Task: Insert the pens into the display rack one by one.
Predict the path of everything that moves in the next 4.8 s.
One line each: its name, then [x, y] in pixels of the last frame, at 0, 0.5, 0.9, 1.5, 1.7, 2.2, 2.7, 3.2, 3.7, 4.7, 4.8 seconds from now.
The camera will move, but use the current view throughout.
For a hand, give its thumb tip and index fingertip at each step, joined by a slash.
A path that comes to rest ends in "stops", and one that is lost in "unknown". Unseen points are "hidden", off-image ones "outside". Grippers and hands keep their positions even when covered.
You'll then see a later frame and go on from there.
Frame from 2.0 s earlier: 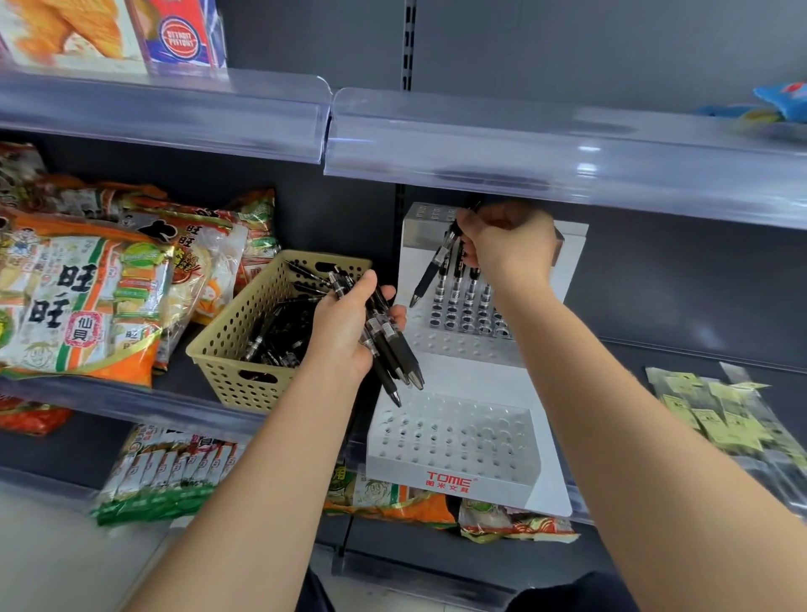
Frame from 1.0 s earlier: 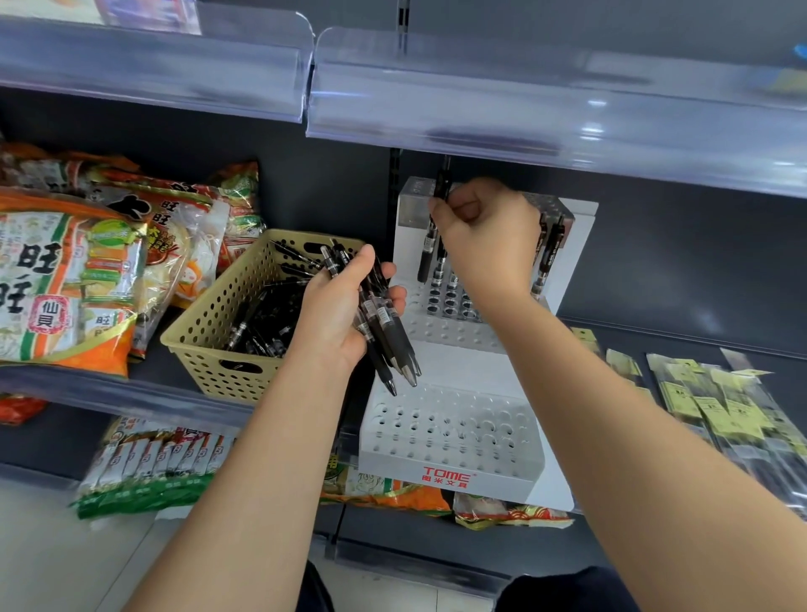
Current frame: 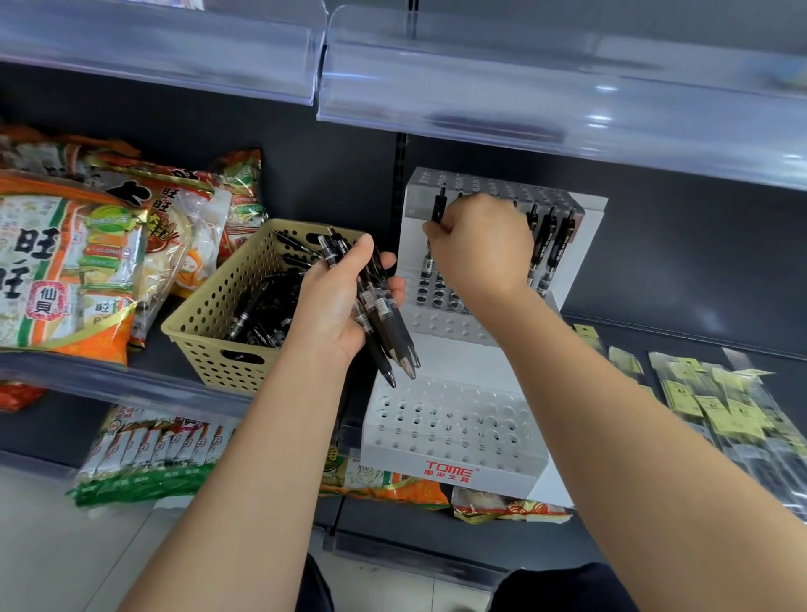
bunch of black pens: [375, 307] [378, 309] [380, 307] [369, 307] [367, 307] [362, 307] [360, 306] [358, 306] [365, 306] [455, 323] [463, 325]
black click pen: hidden hidden [400, 294] [425, 217] [428, 210] [416, 212] [414, 229] stops
left hand: [376, 236]/[379, 247] [375, 240]/[384, 247] [376, 238]/[380, 247] [359, 244]/[359, 249] [356, 245]/[356, 249] [351, 243]/[351, 247] [350, 244]/[350, 247] [349, 247]/[351, 250] [360, 242]/[357, 246] [477, 252]/[475, 264] [488, 251]/[485, 263]
right hand: [431, 214]/[454, 240] [393, 229]/[405, 265] [370, 260]/[387, 268] [420, 186]/[441, 194] [418, 180]/[437, 192] [407, 193]/[423, 206] [413, 215]/[417, 239] [422, 219]/[439, 252] [384, 225]/[405, 263] [568, 212]/[579, 223] [584, 207]/[594, 218]

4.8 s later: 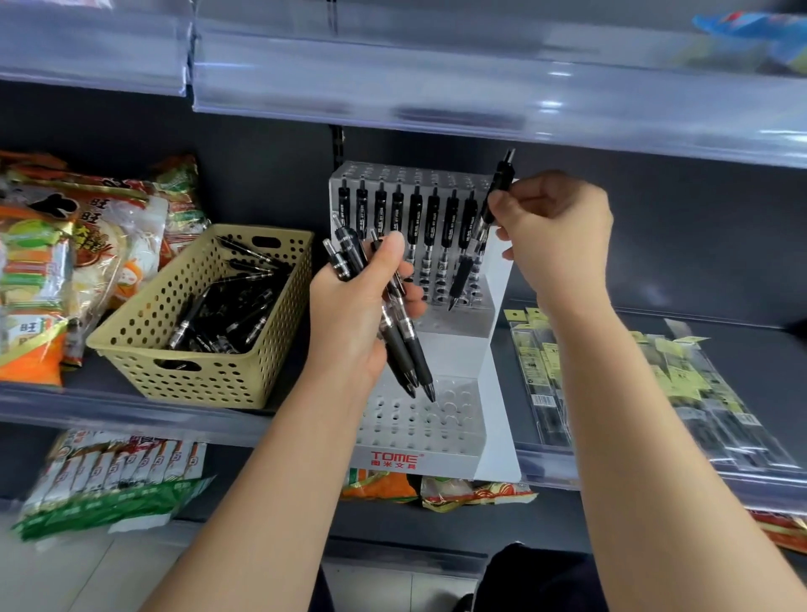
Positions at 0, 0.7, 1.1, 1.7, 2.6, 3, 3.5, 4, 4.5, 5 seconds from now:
bunch of black pens: [387, 313] [405, 324] [402, 324] [403, 327] [401, 327] [400, 326] [399, 327] [401, 325] [391, 327] [385, 327]
black click pen: [480, 231] [490, 243] [496, 235] [509, 238] [515, 219] [496, 239] [492, 243] [487, 234] stops
black click pen: hidden hidden hidden hidden hidden hidden hidden hidden [430, 324] [483, 212]
left hand: [402, 237]/[404, 249] [421, 249]/[422, 259] [415, 250]/[419, 259] [420, 254]/[422, 266] [419, 253]/[421, 266] [419, 256]/[421, 267] [416, 255]/[418, 267] [426, 253]/[419, 260] [415, 255]/[415, 260] [400, 247]/[401, 283]
right hand: [495, 189]/[502, 198] [493, 218]/[495, 227] [501, 206]/[506, 217] [518, 215]/[526, 226] [522, 190]/[530, 202] [497, 218]/[502, 226] [494, 228]/[495, 240] [478, 228]/[495, 242] [415, 297]/[428, 297] [479, 179]/[499, 200]

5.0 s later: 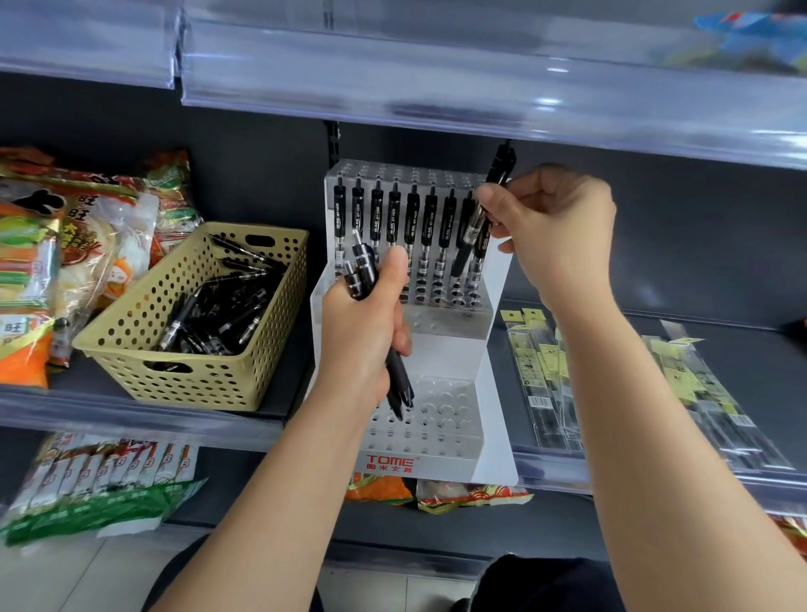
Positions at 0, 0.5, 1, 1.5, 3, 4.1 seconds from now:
bunch of black pens: [381, 328] [397, 331] [398, 336] [398, 337] [384, 347] [381, 342]
black click pen: [482, 212] [468, 239] [466, 245] [463, 244] hidden hidden
black click pen: hidden hidden [401, 324] [402, 324] [454, 223] [441, 242]
left hand: [397, 247]/[398, 284] [400, 288]/[415, 272] [400, 281]/[402, 270] [405, 276]/[407, 268] [395, 273]/[407, 284] [392, 269]/[402, 277]
right hand: [478, 179]/[498, 200] [461, 216]/[476, 235] [462, 223]/[481, 254] [454, 236]/[485, 260] [457, 188]/[468, 210] [440, 229]/[475, 246]

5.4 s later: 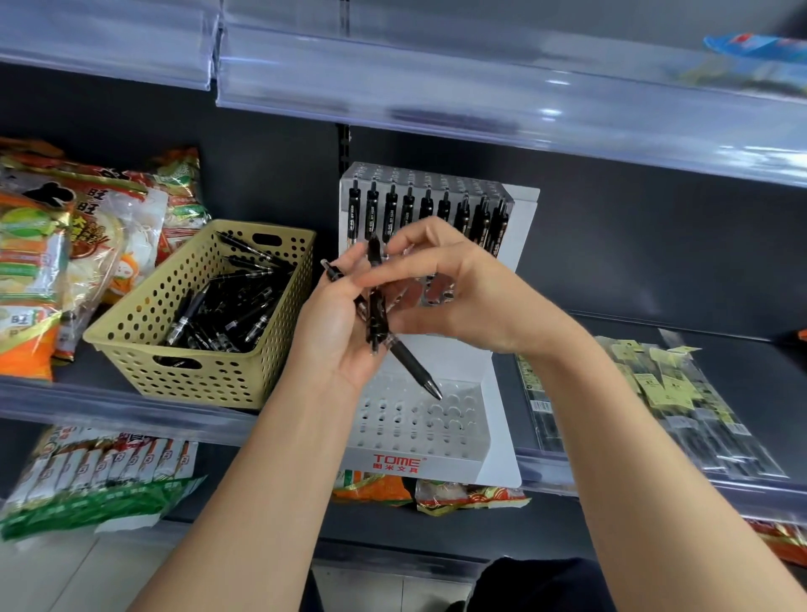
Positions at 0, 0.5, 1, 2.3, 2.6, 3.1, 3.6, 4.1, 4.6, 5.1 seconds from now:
black click pen: [376, 290] [433, 210] [453, 226] [434, 240] stops
black click pen: [385, 333] [380, 342] [382, 346] [379, 318] [377, 313] [430, 216] [430, 219] [420, 242] stops
left hand: [378, 258]/[378, 230] [382, 256]/[396, 248] [391, 264]/[387, 275] [370, 248]/[384, 243] [365, 250]/[381, 269] [368, 267]/[379, 269] [359, 275]/[370, 273] [354, 278]/[365, 274] [347, 275]/[360, 271] [200, 273]/[227, 266]
right hand: [389, 326]/[362, 279] [434, 194]/[458, 194] [460, 196]/[464, 219] [382, 263]/[378, 268] [371, 265]/[390, 272] [443, 151]/[453, 184] [433, 172]/[446, 192] [418, 220]/[444, 255] [395, 235]/[423, 265] [253, 295]/[259, 307]

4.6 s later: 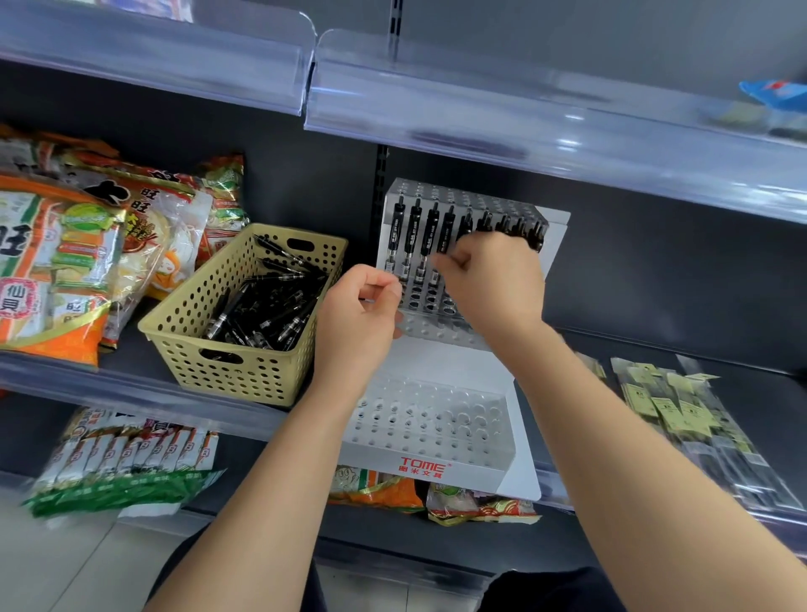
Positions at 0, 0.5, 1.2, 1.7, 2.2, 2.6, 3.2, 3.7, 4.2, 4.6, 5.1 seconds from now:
bunch of black pens: hidden hidden hidden [242, 307] [236, 274] [232, 260] [249, 255] [319, 284] [368, 306] [378, 321] [377, 338]
black click pen: hidden hidden hidden hidden hidden [262, 277] [291, 252] [359, 290] [427, 281] [466, 236] [450, 237]
left hand: [389, 284]/[403, 281] [248, 273]/[273, 268] [282, 342]/[248, 333] [260, 312]/[250, 300] [264, 280]/[254, 264] [264, 245]/[270, 240] [286, 231]/[311, 230] [374, 273]/[369, 266] [409, 290]/[411, 278] [416, 298]/[418, 295] [416, 312]/[411, 318]
right hand: [435, 249]/[460, 278] [298, 298]/[302, 309] [285, 331]/[283, 343] [283, 333]/[276, 343] [279, 323]/[274, 339] [269, 280]/[267, 277] [297, 265]/[282, 290] [364, 248]/[358, 257] [436, 234]/[436, 240] [476, 190]/[479, 195] [457, 205]/[460, 212]

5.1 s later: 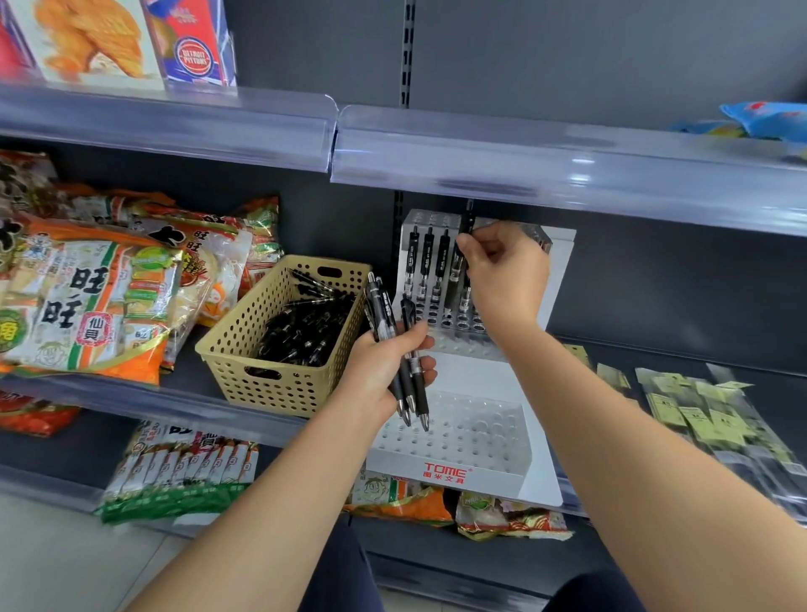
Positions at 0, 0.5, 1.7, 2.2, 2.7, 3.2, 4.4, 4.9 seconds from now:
bunch of black pens: [397, 352] [395, 346] [392, 340] [381, 343] [378, 339] [383, 330] [379, 345] [377, 353]
black click pen: [459, 259] [453, 275] hidden hidden hidden hidden hidden hidden
left hand: [432, 327]/[428, 333] [426, 323]/[420, 327] [420, 309]/[427, 319] [400, 309]/[414, 328] [397, 321]/[412, 317] [407, 305]/[408, 309] [395, 316]/[409, 321] [393, 327]/[407, 333]
right hand: [464, 231]/[467, 237] [457, 259]/[460, 280] [446, 226]/[462, 237] [444, 232]/[450, 243] [439, 249]/[457, 280] [449, 259]/[455, 265] [438, 226]/[437, 241] [434, 232]/[440, 254]

